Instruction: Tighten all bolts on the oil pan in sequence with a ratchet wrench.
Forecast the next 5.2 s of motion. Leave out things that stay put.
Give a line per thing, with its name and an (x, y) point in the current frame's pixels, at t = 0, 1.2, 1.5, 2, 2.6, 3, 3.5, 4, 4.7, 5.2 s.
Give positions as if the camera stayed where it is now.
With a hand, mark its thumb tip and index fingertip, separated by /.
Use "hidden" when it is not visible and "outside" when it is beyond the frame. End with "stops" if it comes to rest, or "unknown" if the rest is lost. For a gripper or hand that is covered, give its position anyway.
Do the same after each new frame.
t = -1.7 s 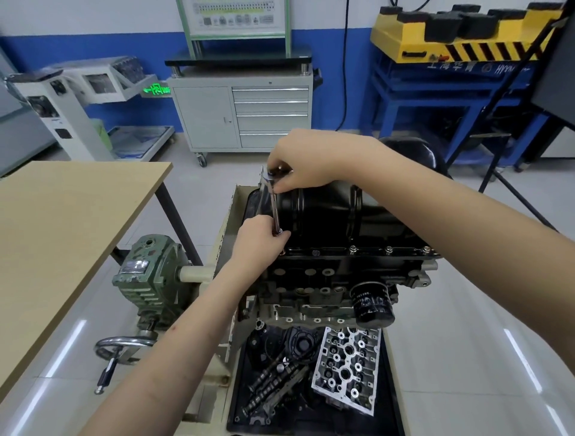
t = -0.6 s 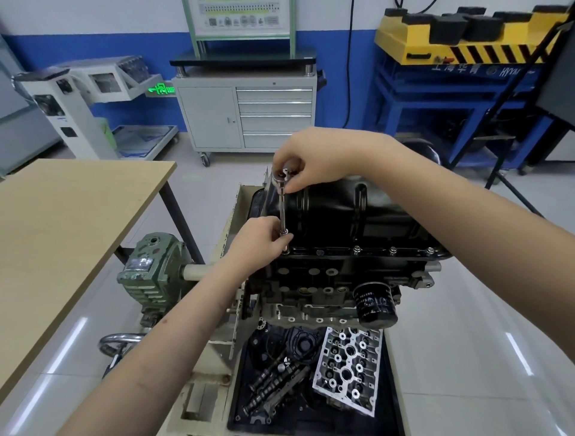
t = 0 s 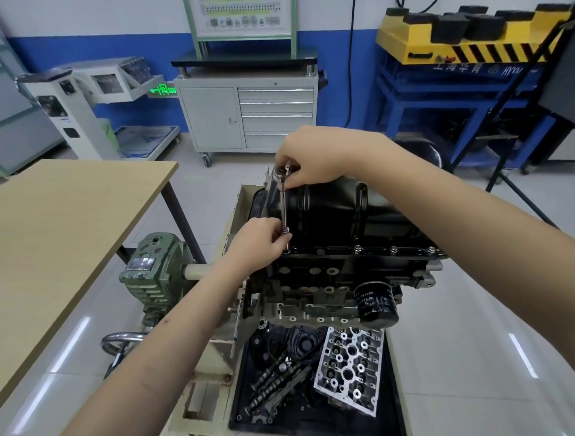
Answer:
red-handled ratchet wrench with socket extension: (281, 181) (276, 188) (280, 194) (298, 197) (281, 194) (304, 194) (279, 182) (281, 194) (276, 192) (284, 199)
left hand: (289, 229)/(279, 237) (290, 233)/(282, 242) (288, 229)/(280, 237) (291, 226)/(280, 234) (290, 228)/(278, 238) (292, 230)/(281, 236) (291, 228)/(281, 232) (292, 227)/(282, 231) (293, 228)/(280, 238) (285, 160)/(287, 183)
right hand: (275, 182)/(274, 169) (266, 182)/(287, 171) (268, 180)/(298, 175) (267, 183)/(302, 177) (267, 177)/(296, 174) (274, 179)/(310, 172) (274, 183)/(287, 173) (264, 174)/(297, 168) (261, 176)/(274, 178) (280, 168)/(293, 168)

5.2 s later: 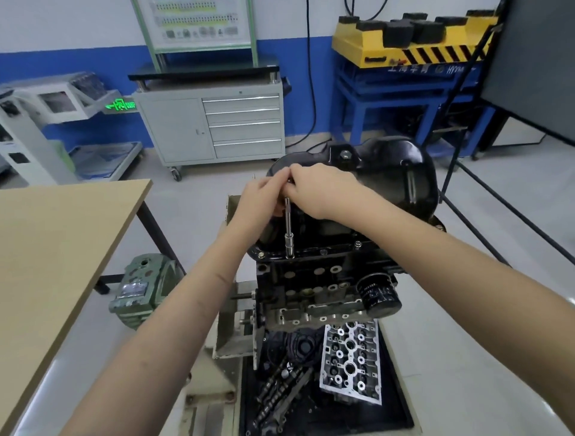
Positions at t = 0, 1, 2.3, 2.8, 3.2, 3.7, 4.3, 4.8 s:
red-handled ratchet wrench with socket extension: (287, 205) (302, 194) (278, 183) (309, 163) (357, 167) (361, 172) (360, 169) (357, 176)
left hand: (285, 168)/(290, 189) (293, 175)/(288, 190) (292, 233)/(284, 229) (324, 206)/(316, 205) (364, 219)/(355, 219) (360, 223)/(354, 226) (364, 222)/(358, 226) (360, 231)/(356, 226)
right hand: (282, 176)/(291, 174) (306, 191)/(310, 211) (276, 183)/(296, 191) (295, 142)/(314, 145) (361, 166)/(381, 173) (372, 171)/(403, 173) (373, 167)/(385, 174) (376, 174)/(362, 173)

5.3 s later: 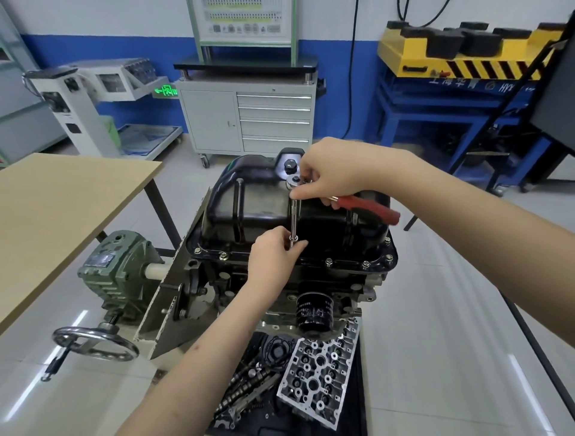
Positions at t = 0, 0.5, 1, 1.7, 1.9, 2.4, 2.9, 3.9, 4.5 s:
red-handled ratchet wrench with socket extension: (296, 184) (299, 187) (298, 186) (296, 185) (293, 182) (290, 184) (290, 187) (291, 208) (289, 185)
right hand: (289, 191)/(318, 188) (295, 196)/(311, 185) (301, 193)/(288, 182) (290, 189)/(311, 185) (284, 185)/(312, 188) (281, 189)/(314, 188) (285, 193)/(306, 186) (280, 189)/(285, 177) (271, 191)/(262, 186)

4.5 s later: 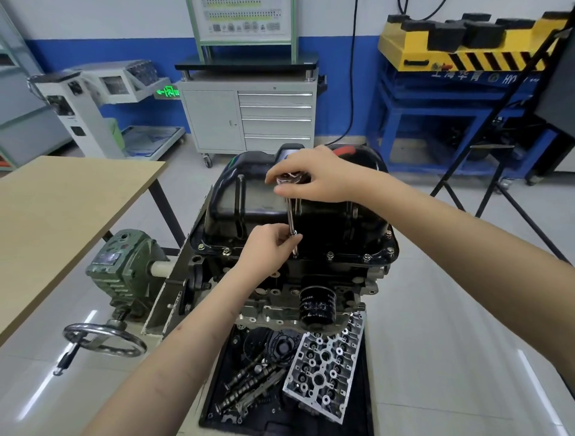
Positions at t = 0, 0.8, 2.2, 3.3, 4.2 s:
red-handled ratchet wrench with socket extension: (289, 180) (310, 184) (308, 183) (314, 171) (323, 174)
left hand: (299, 232)/(295, 241) (305, 233)/(297, 238) (309, 199)/(312, 210) (299, 144)/(306, 169) (315, 165)/(307, 182)
right hand: (271, 186)/(263, 181) (290, 185)/(317, 187) (328, 186)/(325, 190) (323, 167)/(359, 179) (320, 176)/(348, 176)

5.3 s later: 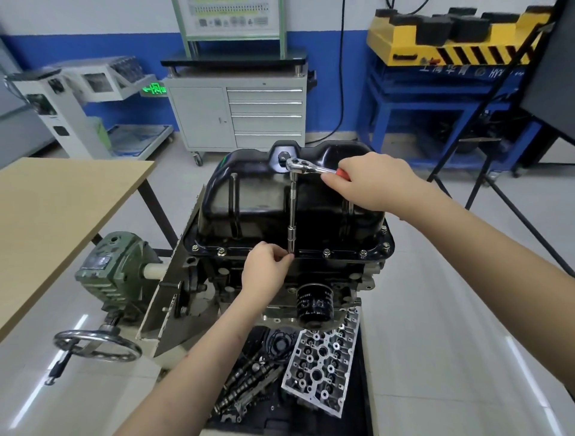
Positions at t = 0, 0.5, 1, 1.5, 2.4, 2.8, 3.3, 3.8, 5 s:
red-handled ratchet wrench with socket extension: (303, 167) (298, 174) (293, 177) (295, 178) (289, 177) (303, 176) (304, 179) (339, 191) (283, 189)
left hand: (290, 250)/(286, 252) (297, 243)/(285, 258) (291, 188)/(297, 204) (296, 191)/(303, 203) (301, 195)/(303, 214) (305, 192)/(297, 212) (294, 164)/(299, 153) (336, 157)/(316, 190) (254, 169)/(297, 187)
right hand: (322, 170)/(352, 188) (317, 175)/(352, 185) (308, 172)/(329, 176) (310, 180)/(339, 192) (273, 182)/(301, 179) (317, 175)/(353, 182) (306, 177)/(349, 200) (329, 189)/(340, 208) (284, 212)/(285, 215)

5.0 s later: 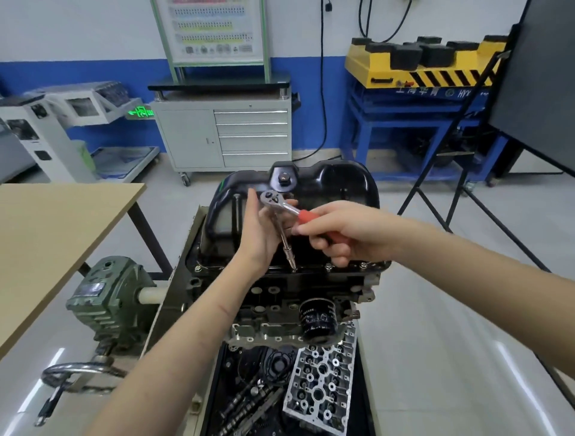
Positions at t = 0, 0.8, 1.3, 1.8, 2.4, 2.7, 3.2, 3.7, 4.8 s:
red-handled ratchet wrench with socket extension: (287, 208) (301, 194) (299, 193) (291, 194) (318, 175) (334, 190) (335, 193) (336, 188) (337, 197)
left hand: (257, 189)/(299, 206) (301, 222)/(306, 225) (301, 218)/(299, 233) (298, 221)/(296, 235) (321, 203)/(322, 222) (336, 216)/(332, 232) (337, 220)/(342, 231) (336, 225)/(343, 226) (335, 226)/(335, 236)
right hand: (292, 230)/(293, 233) (306, 199)/(307, 193) (291, 200)/(310, 190) (274, 193)/(300, 183) (301, 178)/(324, 175) (318, 195)/(351, 193) (321, 197)/(353, 196) (320, 188)/(358, 197) (349, 200)/(324, 188)

